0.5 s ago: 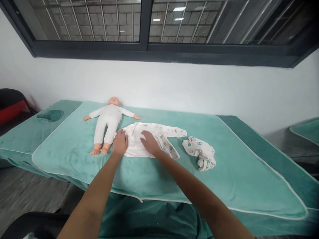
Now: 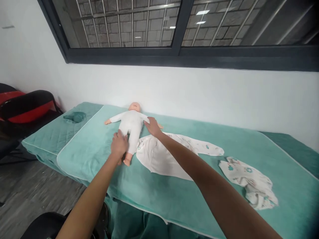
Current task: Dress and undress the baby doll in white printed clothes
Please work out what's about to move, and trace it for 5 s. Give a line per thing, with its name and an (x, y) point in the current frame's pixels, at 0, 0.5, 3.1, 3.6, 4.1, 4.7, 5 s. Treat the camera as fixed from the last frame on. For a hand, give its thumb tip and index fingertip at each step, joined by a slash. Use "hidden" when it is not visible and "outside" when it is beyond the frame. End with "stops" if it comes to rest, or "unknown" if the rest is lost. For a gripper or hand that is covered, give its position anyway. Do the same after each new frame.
baby doll with white body: (132, 125) (131, 125) (190, 158) (188, 153) (203, 154) (186, 152) (185, 153)
white printed baby shirt: (167, 155) (167, 155) (177, 156) (179, 152) (178, 153) (176, 152) (178, 152)
left hand: (127, 136)/(122, 131) (128, 125)/(129, 128) (173, 135)/(172, 139) (177, 130)/(177, 134) (214, 141)/(208, 145) (186, 139)/(185, 133) (195, 139)/(196, 136)
right hand: (145, 121)/(146, 119) (135, 108)/(138, 114) (165, 137)/(161, 133) (199, 144)/(195, 147) (195, 150)/(189, 144) (214, 146)/(215, 143) unknown

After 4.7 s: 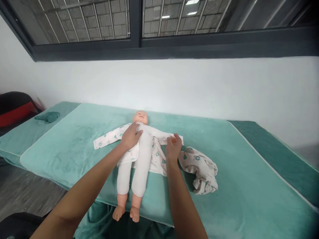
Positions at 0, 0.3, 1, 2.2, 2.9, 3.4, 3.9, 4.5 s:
baby doll with white body: (138, 145) (138, 146) (134, 148) (133, 147) (123, 145) (129, 146) (129, 147) (130, 149)
white printed baby shirt: (140, 146) (141, 145) (138, 146) (143, 148) (145, 147) (147, 147) (146, 147) (141, 146)
left hand: (142, 132)/(142, 127) (151, 133)/(153, 129) (153, 130)/(155, 127) (155, 137)/(161, 134) (142, 130)/(147, 130) (156, 139)/(158, 130) (154, 131)/(158, 127) (149, 148)/(146, 151)

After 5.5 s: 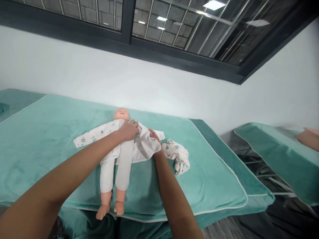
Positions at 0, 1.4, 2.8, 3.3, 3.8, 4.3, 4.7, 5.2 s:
white printed baby shirt: (131, 139) (118, 141) stops
left hand: (134, 133)/(135, 135) (108, 144)/(109, 136) (79, 133)/(79, 124) (73, 133)/(71, 126) (67, 129)/(64, 127) (72, 128)/(70, 128) (73, 128)/(73, 129) (74, 129)/(75, 130)
right hand: (149, 135)/(149, 130) (119, 135)/(118, 127) (149, 137)/(148, 129) (147, 136)/(148, 132) (121, 123)/(122, 124) (111, 124)/(114, 122) (118, 122)/(117, 118) (113, 158)/(109, 156)

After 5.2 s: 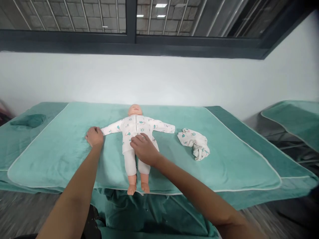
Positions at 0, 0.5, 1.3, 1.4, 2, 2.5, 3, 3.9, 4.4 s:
baby doll with white body: (136, 138) (136, 138) (136, 138) (136, 138) (136, 138) (137, 140) (138, 133) (138, 130) (138, 130)
white printed baby shirt: (137, 132) (137, 132) (137, 132) (137, 133) (135, 134) (136, 133) (137, 126) (138, 124) (138, 123)
left hand: (98, 128)/(98, 129) (98, 129)/(98, 129) (98, 129)/(99, 129) (98, 129)/(99, 129) (97, 129)/(97, 129) (125, 133)/(124, 133) (128, 123)/(126, 124) (126, 130)/(125, 128) (109, 131)/(110, 128)
right hand: (135, 148)/(132, 146) (140, 149)/(138, 151) (151, 137)/(150, 140) (155, 132)/(153, 135) (153, 129)/(151, 129) (150, 128)/(148, 131) (151, 125)/(148, 122) (156, 130)/(155, 127) unknown

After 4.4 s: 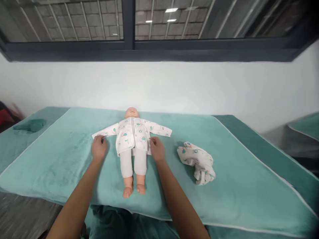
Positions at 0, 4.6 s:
left hand: (102, 141)/(104, 138) (113, 223)/(109, 234)

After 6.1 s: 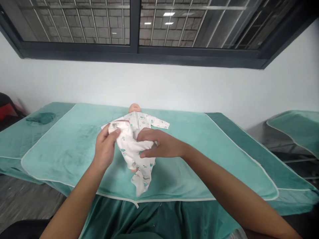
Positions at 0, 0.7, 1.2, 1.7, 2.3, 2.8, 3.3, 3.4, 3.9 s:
white printed baby pants: (136, 153) (142, 156) (149, 168) (148, 174) (141, 176) (142, 169) (140, 153) (140, 151) (137, 153)
left hand: (120, 129)/(122, 127) (140, 140)/(140, 137) (142, 156)/(145, 149) unknown
right hand: (140, 157)/(146, 152) (147, 154)/(145, 152) (150, 131)/(141, 137) (148, 145)/(139, 147) (152, 164)/(152, 165) (152, 154)/(150, 152) (152, 136)/(150, 136) (152, 135)/(150, 135) (140, 137)/(141, 137)

